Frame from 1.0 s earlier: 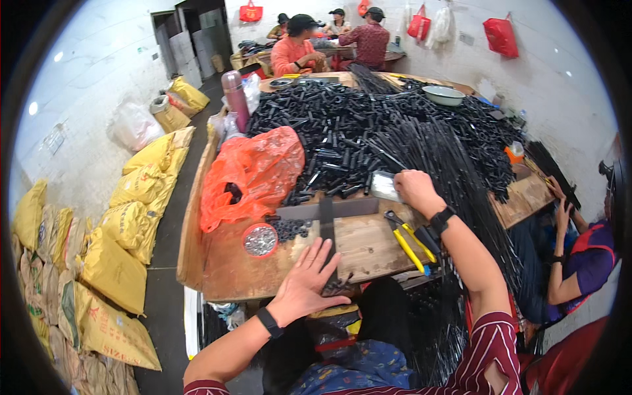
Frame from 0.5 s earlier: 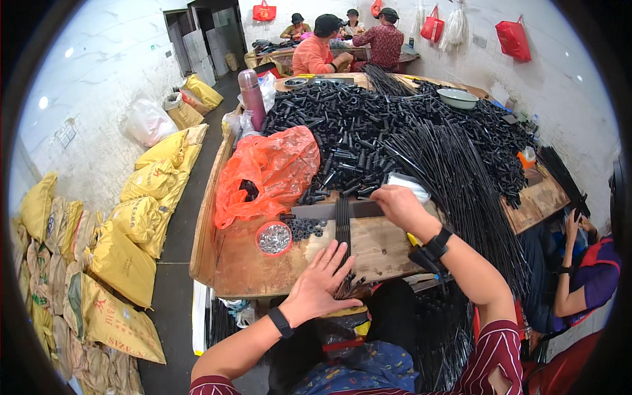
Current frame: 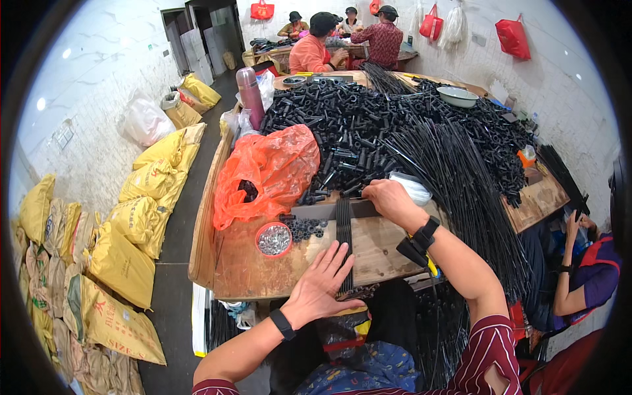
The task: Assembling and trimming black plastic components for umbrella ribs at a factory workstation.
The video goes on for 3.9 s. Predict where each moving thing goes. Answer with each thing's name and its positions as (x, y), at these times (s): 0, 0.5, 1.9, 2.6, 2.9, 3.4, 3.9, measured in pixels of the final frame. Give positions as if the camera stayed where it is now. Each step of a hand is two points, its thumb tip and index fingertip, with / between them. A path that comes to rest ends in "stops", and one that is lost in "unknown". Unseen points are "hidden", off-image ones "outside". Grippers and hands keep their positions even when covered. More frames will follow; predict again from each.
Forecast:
thin metal wire: hidden hidden hidden hidden (370, 198) (359, 198) (357, 199)
right hand: (373, 196)/(367, 195) (368, 196)/(362, 195) (366, 198)/(359, 195) (415, 186)/(414, 186) (384, 192)/(380, 191) (371, 194)/(367, 194) (369, 194)/(366, 194)

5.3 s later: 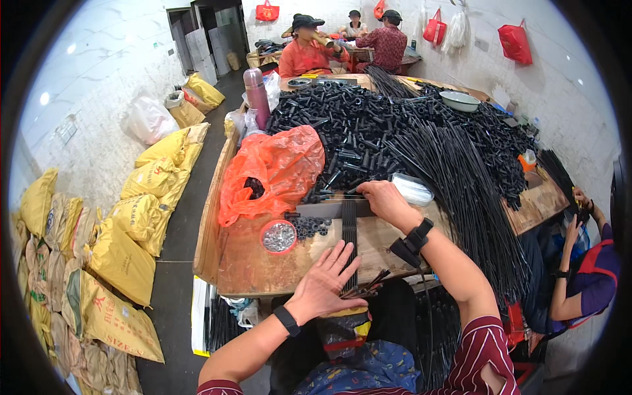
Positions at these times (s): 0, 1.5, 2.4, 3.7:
bundle of black umbrella ribs: (350, 240) (346, 271) (352, 269) (343, 252)
thin metal wire: (354, 196) (373, 231) (380, 232) (364, 240)
left hand: (365, 302)/(359, 256) (356, 244)/(362, 229) (375, 244)/(380, 227) (353, 289)/(360, 282)
right hand: (368, 194)/(360, 191) (395, 235)/(390, 229) (407, 235)/(392, 227) (363, 218)/(343, 198)

